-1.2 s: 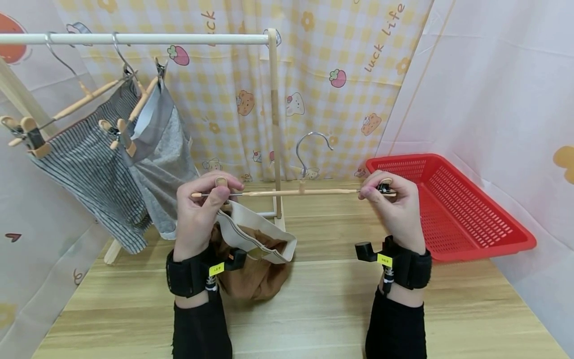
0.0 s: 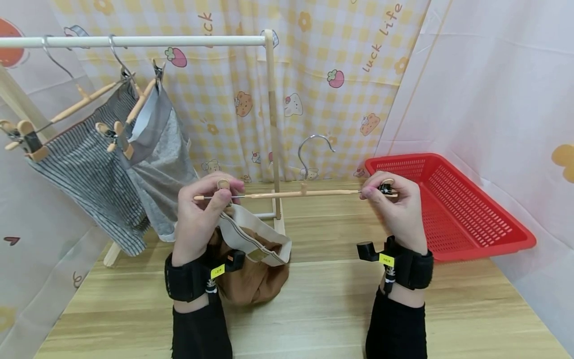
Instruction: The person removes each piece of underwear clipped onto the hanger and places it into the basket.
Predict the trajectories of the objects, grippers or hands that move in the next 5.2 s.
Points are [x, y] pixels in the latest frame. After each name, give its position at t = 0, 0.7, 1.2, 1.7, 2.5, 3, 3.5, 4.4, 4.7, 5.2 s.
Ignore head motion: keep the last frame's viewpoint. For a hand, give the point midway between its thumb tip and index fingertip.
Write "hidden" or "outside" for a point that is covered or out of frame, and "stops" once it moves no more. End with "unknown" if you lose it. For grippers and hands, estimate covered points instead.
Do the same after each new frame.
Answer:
left hand: [233, 188] [230, 189] [228, 182] [229, 184] [225, 183] [221, 183] [221, 183] [229, 183] [229, 187] [235, 188]

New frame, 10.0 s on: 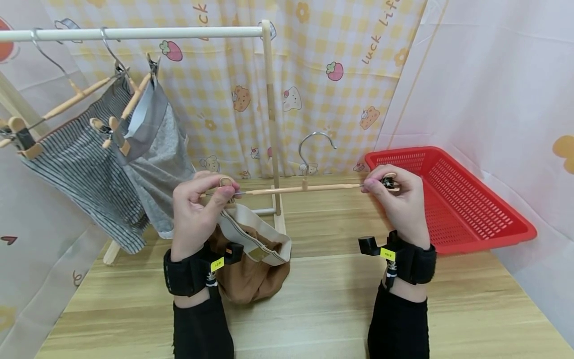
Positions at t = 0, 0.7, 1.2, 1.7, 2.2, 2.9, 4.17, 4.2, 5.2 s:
brown underwear with beige waistband: [253, 257] [254, 257] [253, 259] [254, 258] [255, 260] [253, 259] [255, 270] stops

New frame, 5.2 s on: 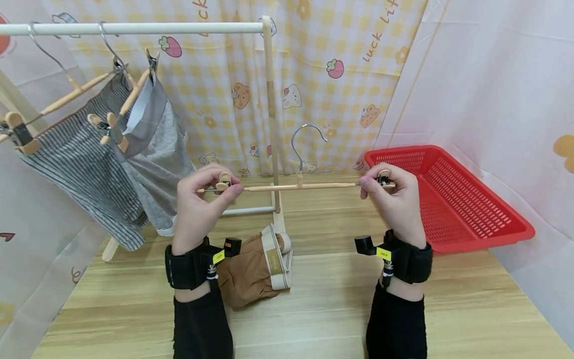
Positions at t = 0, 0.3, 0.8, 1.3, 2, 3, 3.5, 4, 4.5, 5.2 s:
wooden clip hanger: [300, 185] [301, 186] [299, 186] [297, 190] [294, 190] [292, 187] [287, 179] [281, 176] stops
left hand: [235, 186] [236, 186] [235, 182] [231, 186] [228, 196] [227, 194] [222, 190] [215, 188] stops
right hand: [360, 180] [361, 181] [358, 185] [357, 191] [353, 188] [350, 180] [356, 167] [332, 181] [274, 211] [251, 255]

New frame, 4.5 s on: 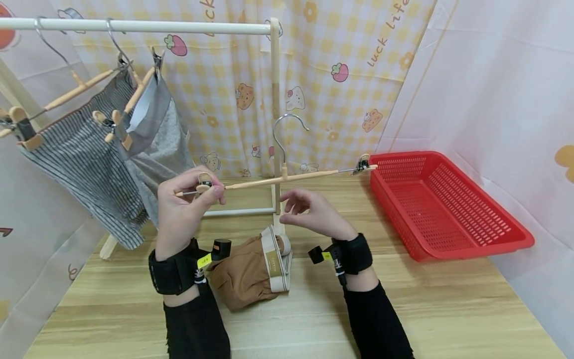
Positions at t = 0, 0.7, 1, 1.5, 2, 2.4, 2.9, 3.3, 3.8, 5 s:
wooden clip hanger: [284, 178] [287, 180] [288, 180] [286, 178] [286, 178] [287, 178] [286, 177] [286, 177] [286, 177] [274, 159]
brown underwear with beige waistband: [252, 269] [252, 271] [257, 272] [282, 247] [299, 225] [307, 218] [334, 192] [387, 162] [457, 191] [441, 230]
left hand: [218, 190] [221, 191] [221, 190] [218, 190] [219, 191] [221, 190] [220, 190] [220, 189] [221, 189] [209, 174]
right hand: [276, 212] [251, 256] [265, 251] [294, 221] [318, 200] [328, 194] [358, 176] [393, 170] [422, 174] [411, 172]

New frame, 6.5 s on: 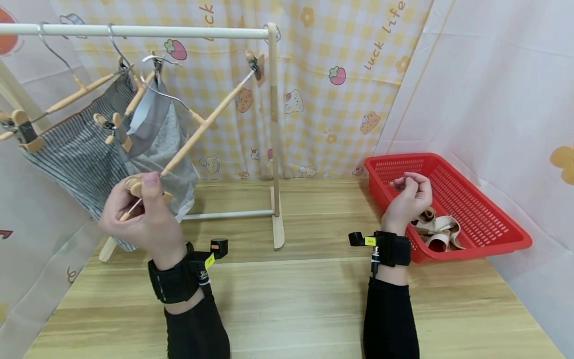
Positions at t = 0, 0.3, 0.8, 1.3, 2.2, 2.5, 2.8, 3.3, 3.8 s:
wooden clip hanger: [205, 126] [196, 123] [211, 108] [210, 82] [211, 92] [211, 92] [211, 92] [211, 92] [207, 89]
left hand: [146, 178] [156, 164] [186, 154] [187, 127] [162, 128] [109, 168] [108, 169] [107, 174] [96, 174]
right hand: [407, 175] [407, 175] [406, 176] [408, 177] [404, 176] [400, 176] [384, 171] [273, 124] [261, 136]

